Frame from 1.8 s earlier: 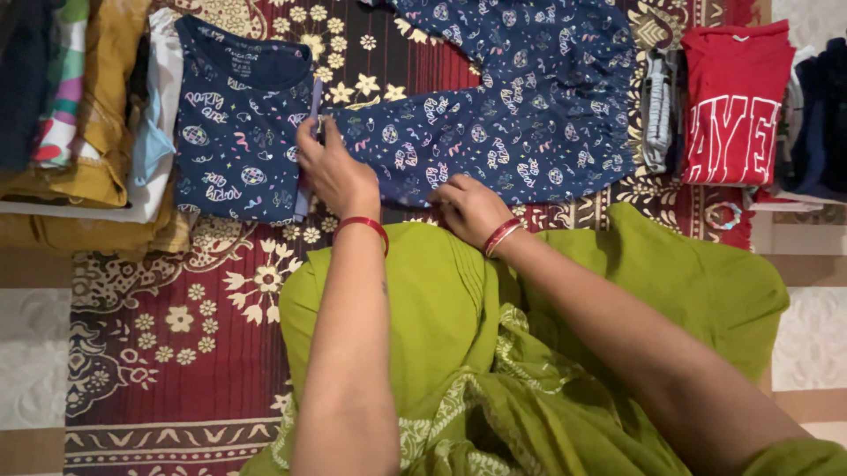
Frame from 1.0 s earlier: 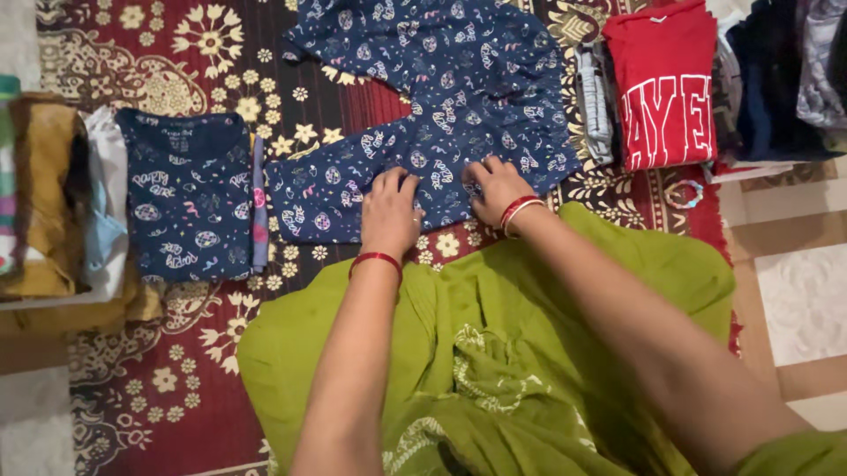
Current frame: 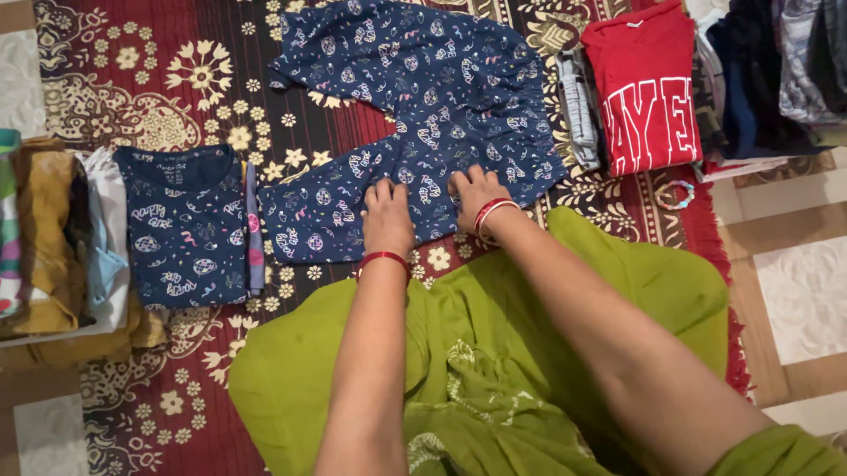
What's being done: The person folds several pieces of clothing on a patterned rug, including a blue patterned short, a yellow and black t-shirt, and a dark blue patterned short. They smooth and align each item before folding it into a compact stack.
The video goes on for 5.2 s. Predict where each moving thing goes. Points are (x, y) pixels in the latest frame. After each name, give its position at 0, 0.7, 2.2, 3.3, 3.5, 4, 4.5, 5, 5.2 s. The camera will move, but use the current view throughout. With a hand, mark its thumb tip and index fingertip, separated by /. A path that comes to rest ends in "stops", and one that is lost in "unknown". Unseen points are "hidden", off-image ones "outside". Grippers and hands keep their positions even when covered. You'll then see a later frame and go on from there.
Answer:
navy blue patterned pants: (426, 132) (428, 136) (453, 134) (411, 191) (403, 199) (410, 191) (377, 209) (386, 199) (387, 195)
left hand: (409, 225)/(404, 189) (404, 209)/(402, 186) (452, 44)/(463, 14) (382, 256)/(364, 255) (348, 239)/(334, 231) (313, 233)/(310, 217) (302, 227)/(295, 197) (275, 221)/(255, 221) (271, 244)/(239, 225)
right hand: (463, 213)/(454, 190) (464, 212)/(455, 189) (495, 49)/(480, 34) (513, 216)/(498, 207) (464, 222)/(452, 217) (353, 210)/(348, 185) (330, 172)/(328, 139) (337, 283)/(320, 269) (378, 251)/(364, 239)

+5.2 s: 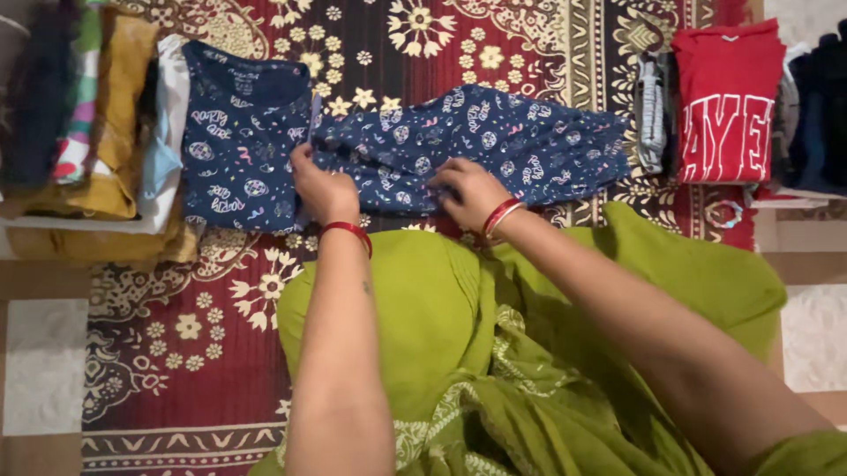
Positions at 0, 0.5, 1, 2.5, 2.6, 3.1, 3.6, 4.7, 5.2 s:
navy blue patterned pants: (466, 148) (467, 150) (454, 146) (477, 144) (461, 141) (441, 139) (429, 148) (428, 154) (432, 157)
left hand: (332, 173)/(307, 145) (385, 157)/(392, 135) (550, 179)/(558, 153) (562, 113)/(554, 111) (522, 105)/(518, 111) (394, 140)/(352, 117) (381, 171)/(334, 132) (509, 152)/(512, 129) (518, 146)/(510, 107)
right hand: (445, 201)/(433, 187) (494, 192)/(489, 182) (576, 154)/(598, 149) (573, 122)/(573, 117) (539, 124)/(540, 115) (399, 183)/(399, 150) (490, 177)/(493, 171) (499, 193)/(512, 185) (498, 210)/(511, 195)

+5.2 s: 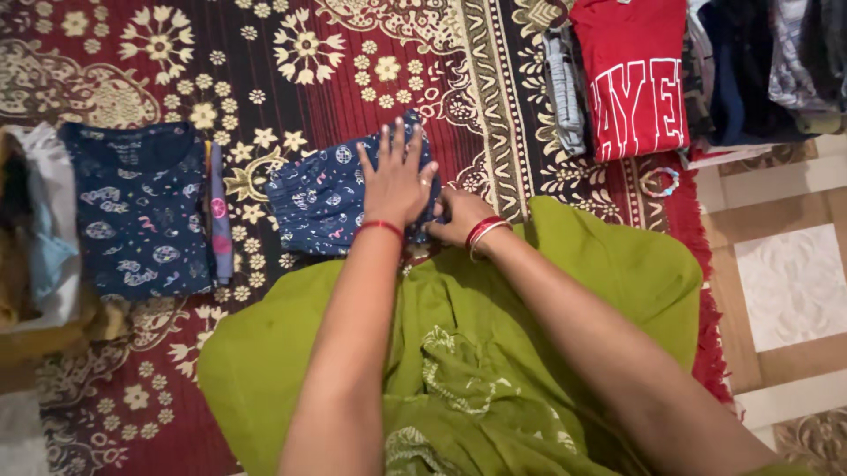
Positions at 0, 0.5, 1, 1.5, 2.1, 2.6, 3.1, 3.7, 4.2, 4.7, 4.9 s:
navy blue patterned pants: (351, 192) (360, 217) (395, 224) (418, 206) (393, 241) (304, 278) (213, 289) (93, 222) (102, 219) (130, 260) (130, 260)
left hand: (432, 164)/(416, 126) (438, 255)/(405, 195) (375, 200)/(378, 182) (377, 181)/(427, 143) (311, 204)/(362, 191) (228, 238)/(308, 216) (207, 234)/(235, 222) (161, 263)/(101, 209) (196, 251)/(181, 220) (308, 218)/(302, 183) (367, 207)/(363, 172)
right hand: (430, 228)/(444, 210) (423, 220)/(425, 208) (411, 201)/(412, 147) (440, 183)/(427, 156) (440, 186)/(427, 173) (367, 202)/(338, 202) (291, 219)/(270, 185) (212, 253)/(223, 175) (249, 253)/(215, 221) (336, 209)/(319, 171) (384, 198)/(376, 166)

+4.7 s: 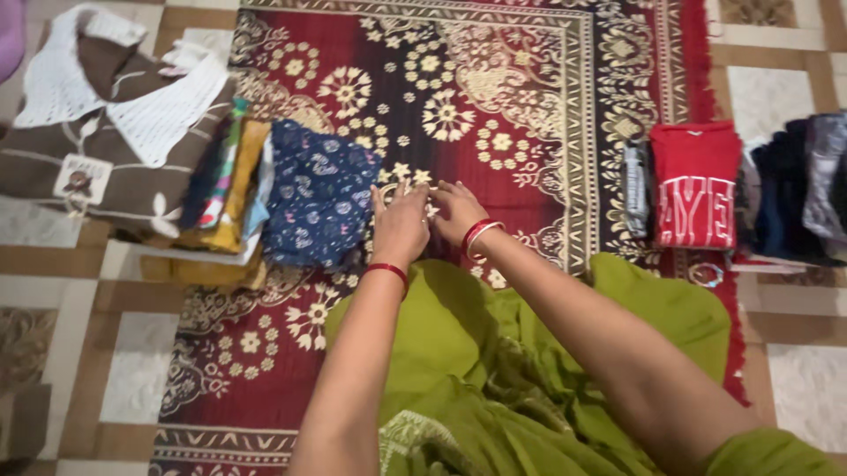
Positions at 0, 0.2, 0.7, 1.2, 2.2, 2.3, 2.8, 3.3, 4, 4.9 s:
red t-shirt with white letters: (695, 185) (695, 185) (695, 185) (667, 174) (645, 171) (614, 163) (554, 175) (568, 169) (568, 169) (559, 189)
camouflage garment: (741, 195) (741, 195) (741, 195) (741, 195) (727, 196) (710, 200) (650, 211) (626, 205) (469, 186) (419, 200)
left hand: (423, 211)/(425, 187) (466, 214)/(469, 189) (591, 209)/(593, 192) (659, 201)/(647, 208) (612, 188)/(624, 212) (582, 181)/(596, 202) (525, 181)/(540, 188) (514, 186)/(520, 184) (405, 145)/(419, 138) (508, 209)/(506, 197)
right hand: (436, 218)/(431, 189) (474, 217)/(473, 194) (594, 209)/(597, 200) (654, 227)/(676, 210) (665, 204)/(668, 201) (643, 201)/(646, 198) (555, 193)/(558, 189) (529, 205)/(530, 186) (532, 216)/(537, 200) (534, 215)/(542, 204)

